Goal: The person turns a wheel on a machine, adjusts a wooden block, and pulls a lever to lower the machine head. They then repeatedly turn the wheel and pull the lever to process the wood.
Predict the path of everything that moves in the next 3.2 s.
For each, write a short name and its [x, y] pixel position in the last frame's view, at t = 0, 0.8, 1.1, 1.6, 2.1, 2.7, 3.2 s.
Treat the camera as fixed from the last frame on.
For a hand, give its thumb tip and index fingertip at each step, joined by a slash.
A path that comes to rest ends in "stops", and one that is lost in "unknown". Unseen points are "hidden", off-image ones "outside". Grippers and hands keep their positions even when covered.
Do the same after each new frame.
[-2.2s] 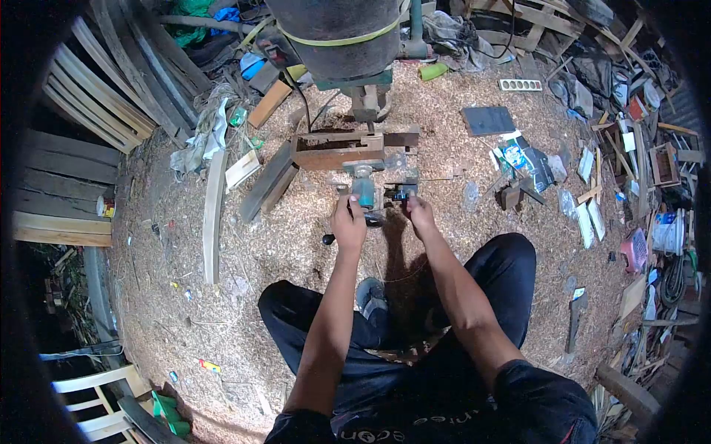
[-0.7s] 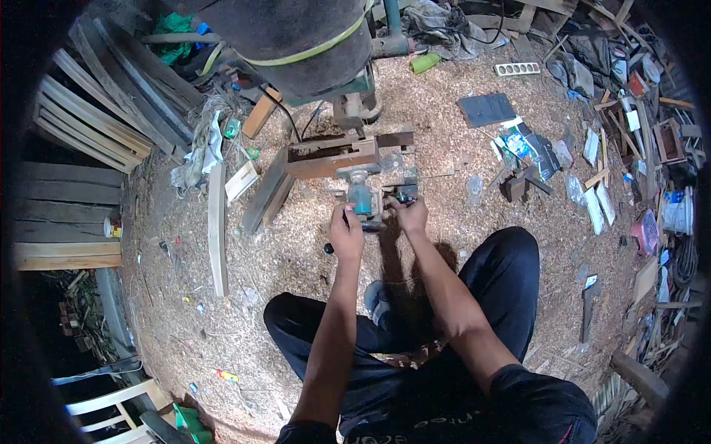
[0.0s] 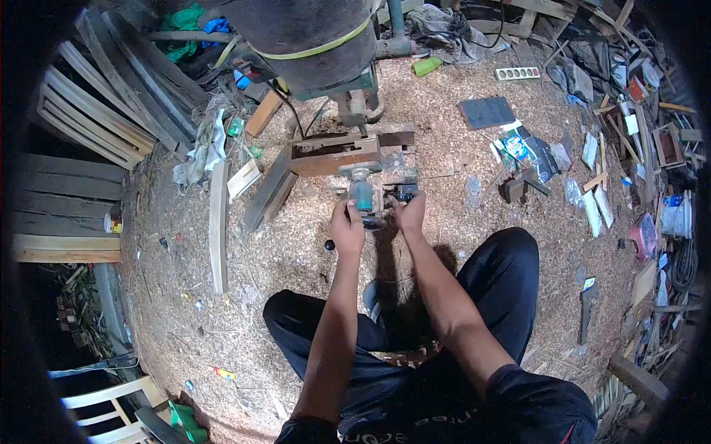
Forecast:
handle with black ball knob: [330, 244] [330, 244] [330, 244] [332, 239] [369, 245] stops
left hand: [350, 203]/[352, 202] [330, 201]/[336, 199] [335, 201]/[345, 215] [339, 231]/[334, 233] [375, 245]/[368, 242] [338, 219]/[338, 225] [354, 205]/[350, 198]
right hand: [390, 196]/[413, 189] [401, 199]/[397, 193] [399, 190]/[380, 203] [398, 208]/[388, 212] [383, 220]/[384, 218] [390, 207]/[392, 206] [385, 202]/[382, 199]

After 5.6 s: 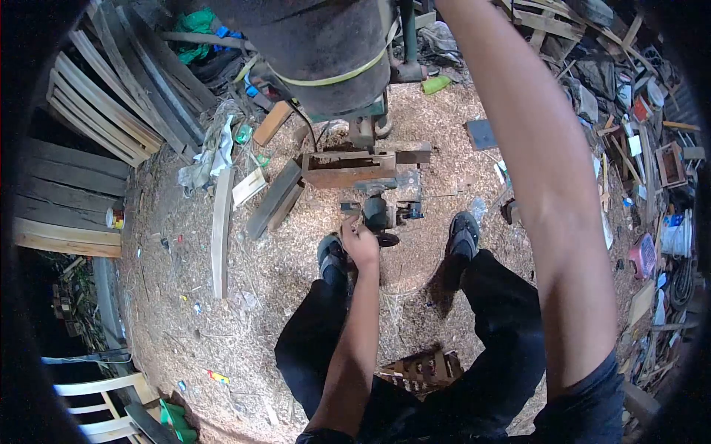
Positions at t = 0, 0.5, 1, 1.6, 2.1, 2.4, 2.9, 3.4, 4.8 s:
long teal lever with black grip: hidden outside [407, 41] stops
gray motor head of the mortiser: hidden [320, 29] [339, 60] stops

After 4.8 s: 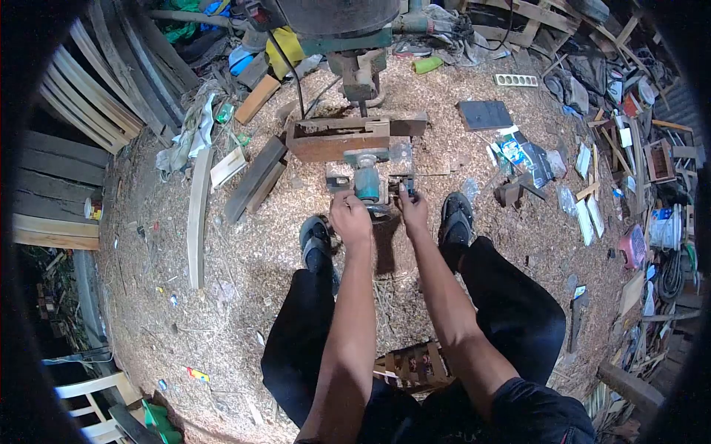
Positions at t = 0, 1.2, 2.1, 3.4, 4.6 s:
black handwheel: [371, 208] [370, 208] [370, 215] [380, 236] [380, 236]
long teal lever with black grip: [416, 7] outside outside hidden outside
gray motor head of the mortiser: [339, 18] outside outside outside outside
right hand: [401, 185]/[405, 194] outside outside unknown

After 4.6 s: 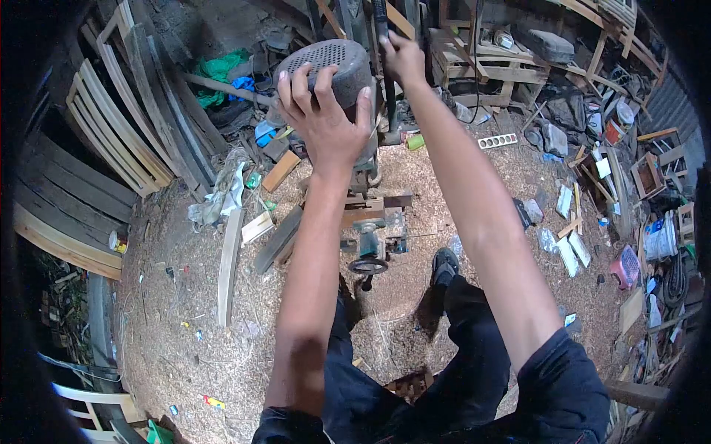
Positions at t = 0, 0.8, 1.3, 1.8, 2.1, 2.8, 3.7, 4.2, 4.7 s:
long teal lever with black grip: [387, 72] [383, 49] [390, 95] [390, 95] [390, 95] [390, 95] [390, 95] [390, 95] [381, 53]
gray motor head of the mortiser: [333, 94] [340, 98] [340, 98] [340, 98] [340, 98] [340, 98] [340, 98] [353, 87] [354, 98]
left hand: [365, 92]/[333, 68] [333, 137]/[309, 98] [365, 255]/[357, 253] [366, 255]/[353, 250] [365, 255]/[353, 251] [365, 255]/[354, 251] [338, 228]/[327, 218] [323, 47]/[315, 32] [326, 63]/[321, 45]
right hand: [382, 39]/[388, 35] [389, 97]/[394, 93] [400, 249]/[403, 258] [403, 245]/[397, 249] [403, 244]/[397, 248] [390, 247]/[401, 250] [398, 194]/[400, 192] [376, 14]/[389, 21] outside

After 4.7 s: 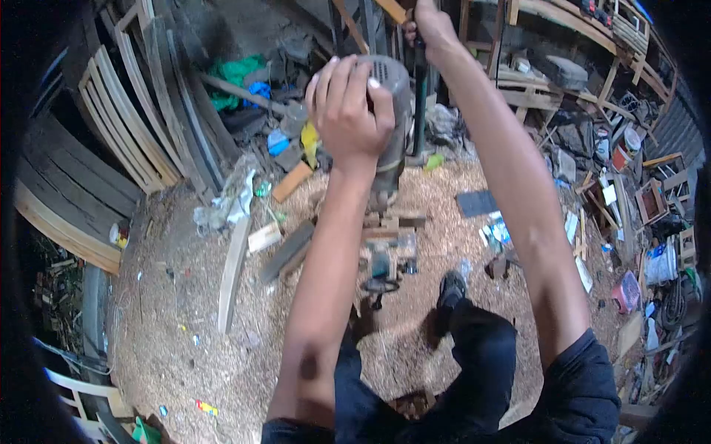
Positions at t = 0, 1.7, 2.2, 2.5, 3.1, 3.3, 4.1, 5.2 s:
long teal lever with black grip: [421, 78] hidden [414, 69] [412, 67] [416, 109] stops
gray motor head of the mortiser: [378, 117] hidden [384, 114] [381, 110] [368, 142] stops

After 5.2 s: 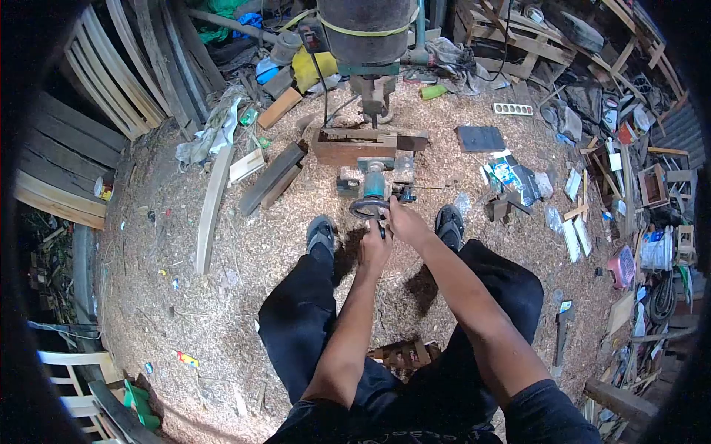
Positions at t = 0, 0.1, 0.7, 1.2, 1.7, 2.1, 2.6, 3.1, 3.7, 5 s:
long teal lever with black grip: [420, 22] [420, 22] [420, 22] [420, 22] [420, 22] [420, 22] [420, 22] outside [425, 3] outside
gray motor head of the mortiser: [367, 29] [367, 29] [367, 29] [367, 29] [367, 29] [367, 29] [367, 29] [367, 29] [367, 29] [375, 2]
left hand: [386, 230]/[376, 222] [385, 231]/[375, 223] [336, 192]/[334, 183] [315, 90]/[298, 74] [294, 50]/[289, 31] [298, 33]/[290, 22] outside outside outside outside
right hand: [385, 213]/[394, 199] [384, 213]/[394, 200] [380, 186]/[389, 152] [368, 103]/[389, 70] [369, 44]/[386, 24] [385, 38]/[398, 25] outside outside outside outside

